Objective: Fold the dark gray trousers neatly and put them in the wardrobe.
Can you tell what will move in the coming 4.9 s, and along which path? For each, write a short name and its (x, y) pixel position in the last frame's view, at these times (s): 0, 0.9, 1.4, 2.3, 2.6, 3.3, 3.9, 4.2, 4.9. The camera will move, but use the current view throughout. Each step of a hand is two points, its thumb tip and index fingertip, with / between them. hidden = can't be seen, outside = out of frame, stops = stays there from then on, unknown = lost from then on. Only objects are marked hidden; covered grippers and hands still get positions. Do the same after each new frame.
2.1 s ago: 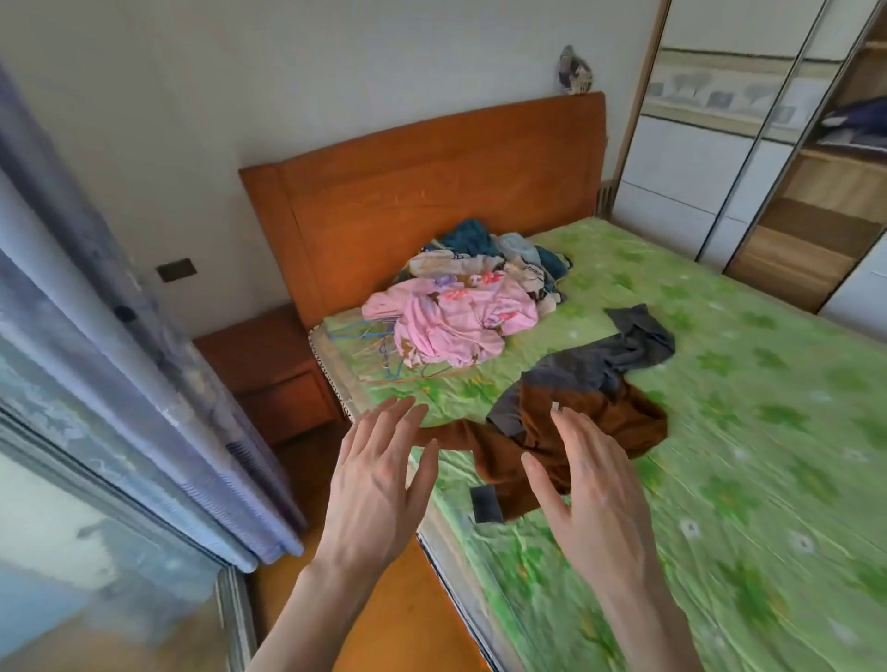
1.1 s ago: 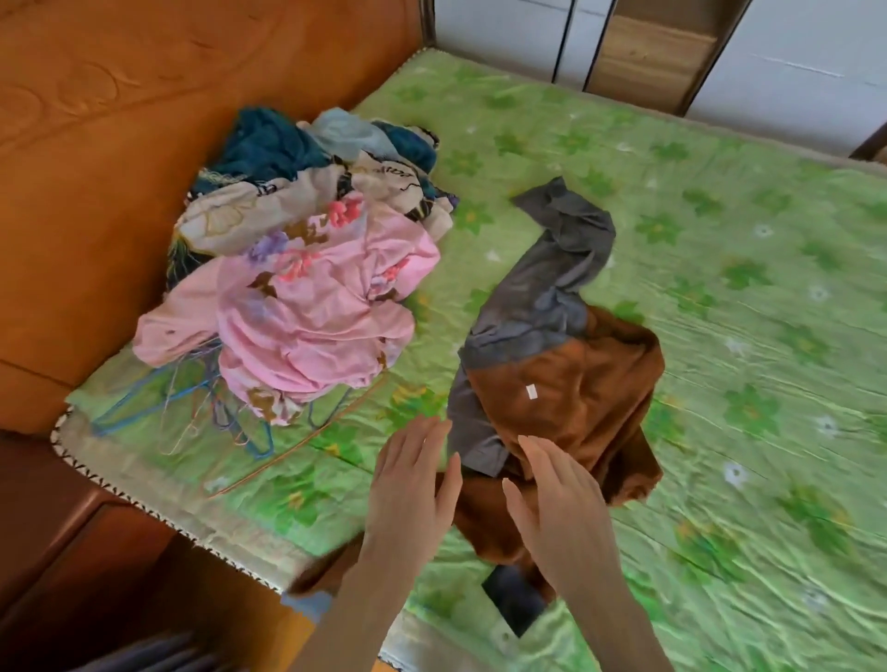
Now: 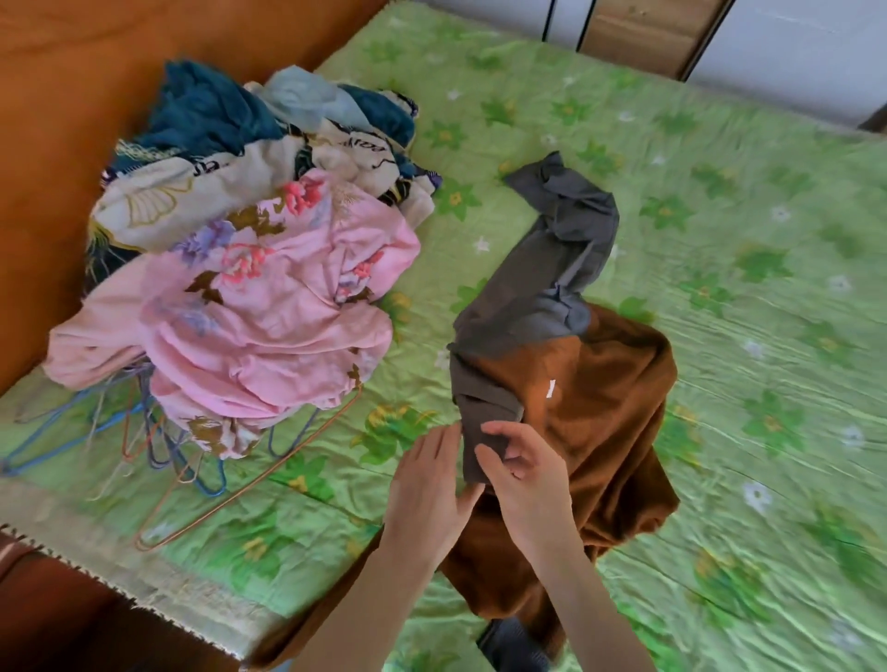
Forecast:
dark gray trousers: (516, 321) (659, 297) outside outside outside outside outside outside outside
left hand: (478, 491)/(463, 438) outside/(844, 397) (744, 315)/(809, 335) unknown

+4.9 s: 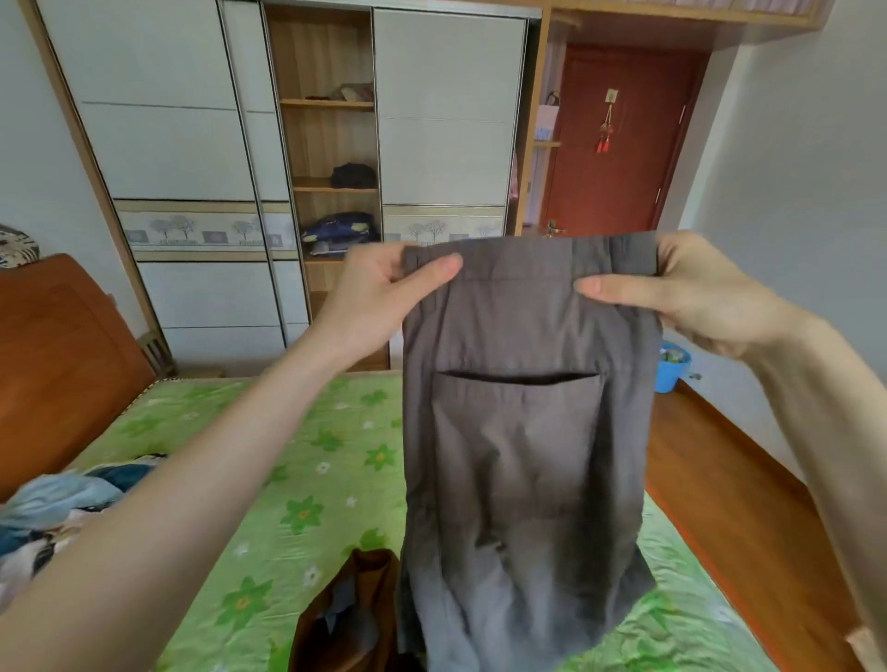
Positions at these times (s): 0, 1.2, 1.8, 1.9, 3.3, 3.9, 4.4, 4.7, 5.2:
dark gray trousers: (520, 464) (511, 310) (498, 591) (499, 610) outside outside outside outside outside
left hand: (451, 264)/(458, 270) (471, 222)/(440, 249) outside outside outside outside outside outside outside
right hand: (592, 289)/(569, 268) (557, 233)/(571, 238) outside outside outside outside outside outside outside

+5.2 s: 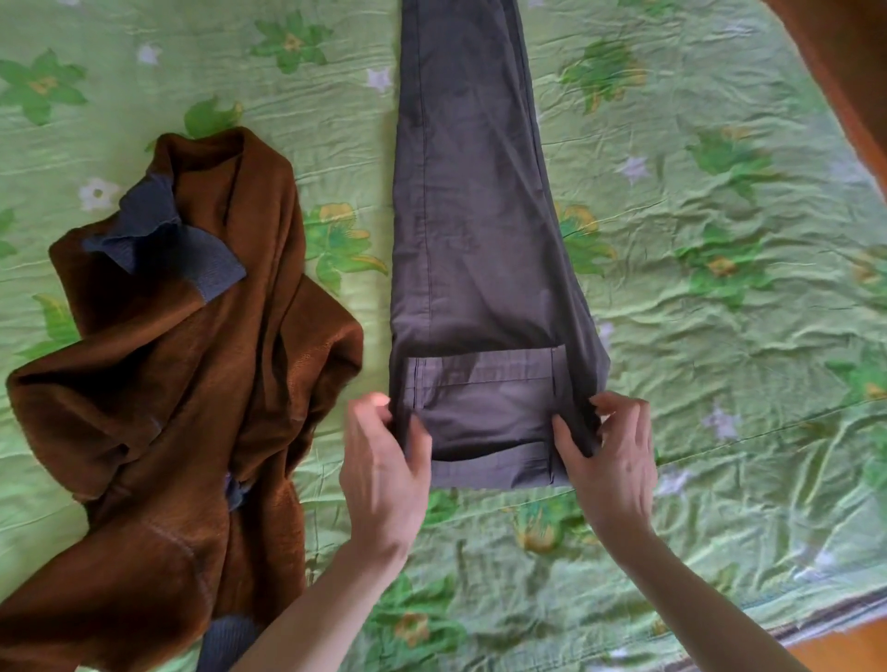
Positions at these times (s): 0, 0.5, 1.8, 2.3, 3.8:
dark gray trousers: (482, 298) (484, 296) (485, 330) (481, 308) (481, 338)
left hand: (404, 414)/(395, 411) (458, 485)/(467, 401) (413, 427)/(403, 438) (412, 389)/(399, 400) (449, 488)/(449, 427)
right hand: (565, 419)/(591, 406) (507, 465)/(531, 380) (601, 423)/(585, 415) (587, 354)/(580, 362) (575, 517)/(557, 434)

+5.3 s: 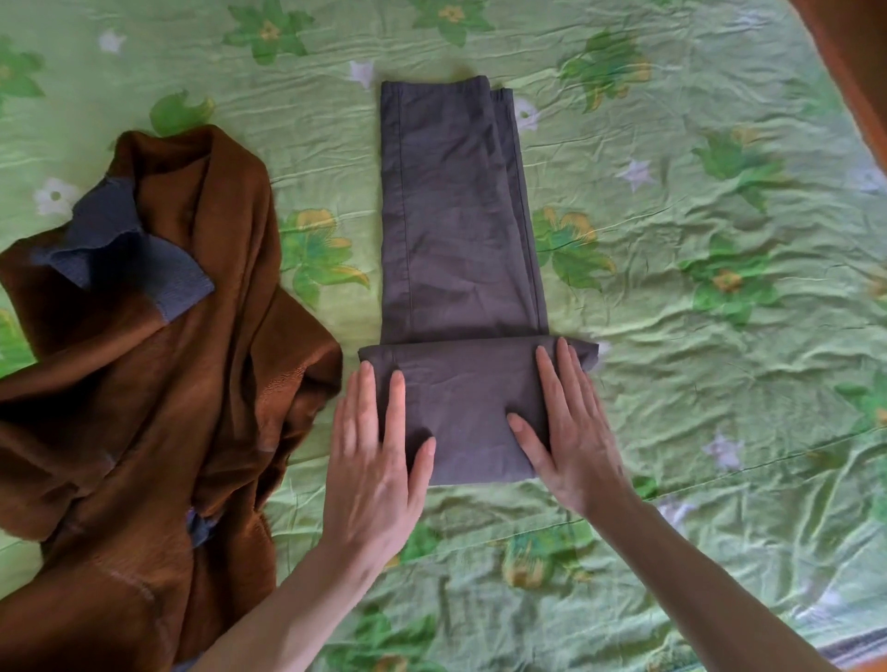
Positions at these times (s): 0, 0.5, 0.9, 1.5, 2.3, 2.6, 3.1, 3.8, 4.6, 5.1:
dark gray trousers: (467, 339) (468, 339) (467, 347) (481, 458) (472, 421) (473, 419) (486, 470) (471, 399) (462, 409) (618, 446)
left hand: (425, 434)/(392, 376) (418, 495)/(417, 392) (425, 465)/(422, 386) (398, 487)/(375, 453) (461, 515)/(450, 436) (436, 552)/(441, 440) (435, 539)/(455, 511) (409, 384)/(340, 339) (408, 390)/(401, 374) (419, 385)/(430, 322)
right hand: (515, 411)/(546, 350) (505, 433)/(544, 356) (540, 483)/(526, 392) (581, 491)/(603, 470) (517, 462)/(521, 402) (511, 471)/(523, 401) (587, 548)/(569, 473) (538, 356)/(601, 304) (532, 344)/(524, 343) (860, 302)/(839, 312)

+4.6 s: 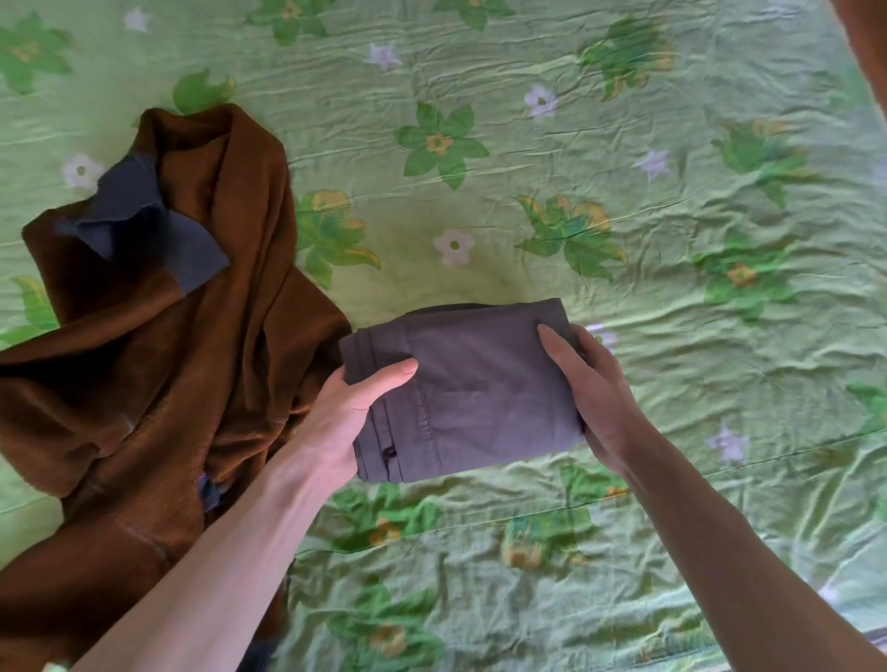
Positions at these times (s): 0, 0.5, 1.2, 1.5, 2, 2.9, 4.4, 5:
dark gray trousers: (467, 391) (610, 404) hidden hidden hidden hidden hidden hidden
left hand: (415, 369)/(409, 355) (421, 318)/(437, 287) unknown
right hand: (539, 329)/(531, 329) (854, 273)/(837, 288) unknown

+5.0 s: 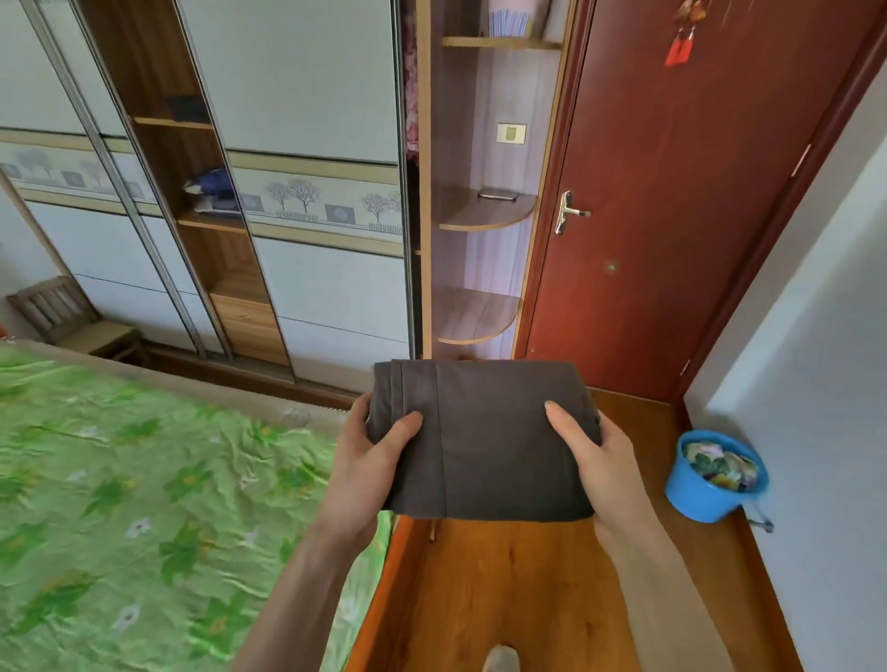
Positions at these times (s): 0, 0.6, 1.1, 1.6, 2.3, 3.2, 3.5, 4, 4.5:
dark gray trousers: (482, 439) (484, 280) (433, 239) (385, 213) (322, 202) (207, 186) (181, 183) (143, 158) (122, 124)
left hand: (419, 413)/(401, 387) (451, 262)/(432, 258) (406, 230)/(392, 233) (363, 204)/(343, 214) (303, 195)/(289, 198) (179, 184)/(163, 186) (151, 181)/(136, 182) (111, 148)/(103, 152) (94, 117)/(97, 118)
right hand: (554, 403)/(563, 394) (521, 254)/(526, 259) (457, 215)/(461, 219) (398, 191)/(398, 195) (326, 181)/(320, 189) (216, 165)/(219, 172) (192, 162)/(197, 170) (160, 140)/(165, 141) (141, 112)/(147, 110)

